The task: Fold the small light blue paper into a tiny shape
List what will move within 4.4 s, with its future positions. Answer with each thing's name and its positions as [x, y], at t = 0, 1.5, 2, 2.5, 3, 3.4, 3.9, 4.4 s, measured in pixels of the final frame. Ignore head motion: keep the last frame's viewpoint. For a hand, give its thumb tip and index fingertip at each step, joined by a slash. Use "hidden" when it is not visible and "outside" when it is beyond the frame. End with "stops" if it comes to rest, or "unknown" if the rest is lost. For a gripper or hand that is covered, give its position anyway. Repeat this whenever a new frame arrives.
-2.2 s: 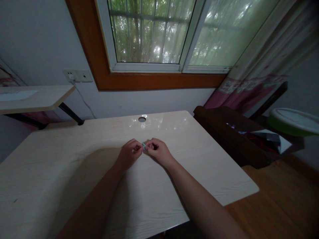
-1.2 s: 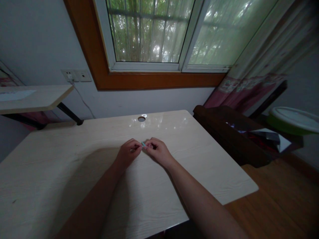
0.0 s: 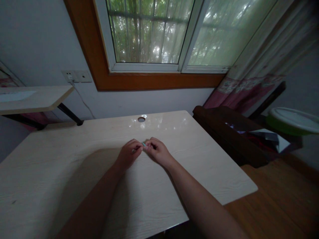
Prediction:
left hand: [142, 148]/[144, 150] [143, 148]/[141, 140] [140, 145]/[139, 140] [141, 147]/[140, 141] [140, 145]/[138, 141] [141, 147]/[139, 145] [141, 146]/[138, 145] [142, 146]/[141, 142]

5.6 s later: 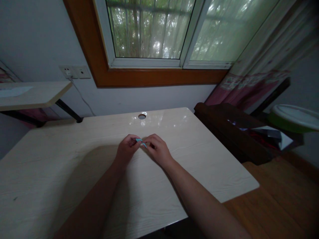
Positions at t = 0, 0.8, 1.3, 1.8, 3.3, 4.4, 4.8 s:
right hand: [144, 145]/[142, 144] [145, 142]/[146, 144] stops

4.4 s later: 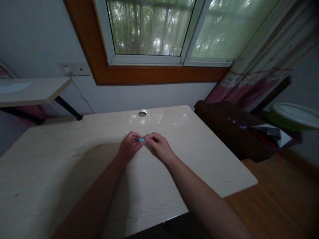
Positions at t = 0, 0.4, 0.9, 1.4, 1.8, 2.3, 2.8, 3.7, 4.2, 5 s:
left hand: [144, 143]/[140, 138] [144, 143]/[139, 138] [144, 142]/[140, 135] [145, 144]/[142, 135] [144, 144]/[144, 137] [142, 142]/[143, 140] [143, 141]/[142, 139] [141, 141]/[142, 139] [142, 142]/[142, 142] [142, 143]/[143, 145]

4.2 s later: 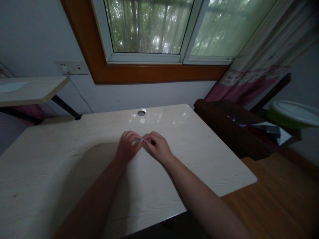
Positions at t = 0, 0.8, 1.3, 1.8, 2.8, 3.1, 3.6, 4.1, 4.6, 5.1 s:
right hand: [145, 141]/[144, 141] [145, 143]/[146, 144] [145, 145]/[146, 147] [144, 145]/[146, 147] [144, 145]/[145, 146] [144, 143]/[146, 144] [147, 142]/[145, 143] [146, 141]/[145, 142] [146, 141]/[146, 142] [149, 138]/[148, 139]

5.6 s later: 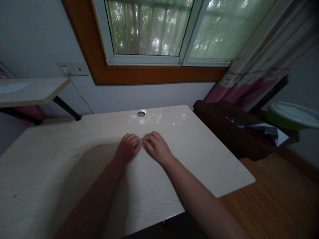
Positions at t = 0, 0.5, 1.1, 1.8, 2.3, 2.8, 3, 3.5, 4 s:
left hand: [141, 143]/[142, 144] [142, 144]/[143, 145] [141, 143]/[141, 144] [142, 143]/[143, 145] [141, 142]/[142, 142] [138, 141]/[138, 133] [135, 138]/[136, 137] [141, 141]/[141, 141] [141, 142]/[141, 144]

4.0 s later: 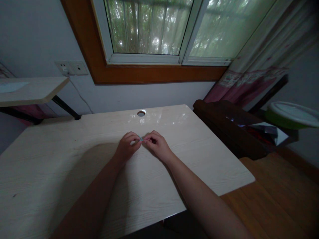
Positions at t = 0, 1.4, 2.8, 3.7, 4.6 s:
small light blue folded paper: [141, 139] [142, 140] [140, 138] [146, 133] [143, 135]
left hand: [141, 141]/[140, 143] [141, 142]/[141, 144] [139, 138]/[139, 140] [135, 134]/[135, 133] [138, 137]/[137, 134]

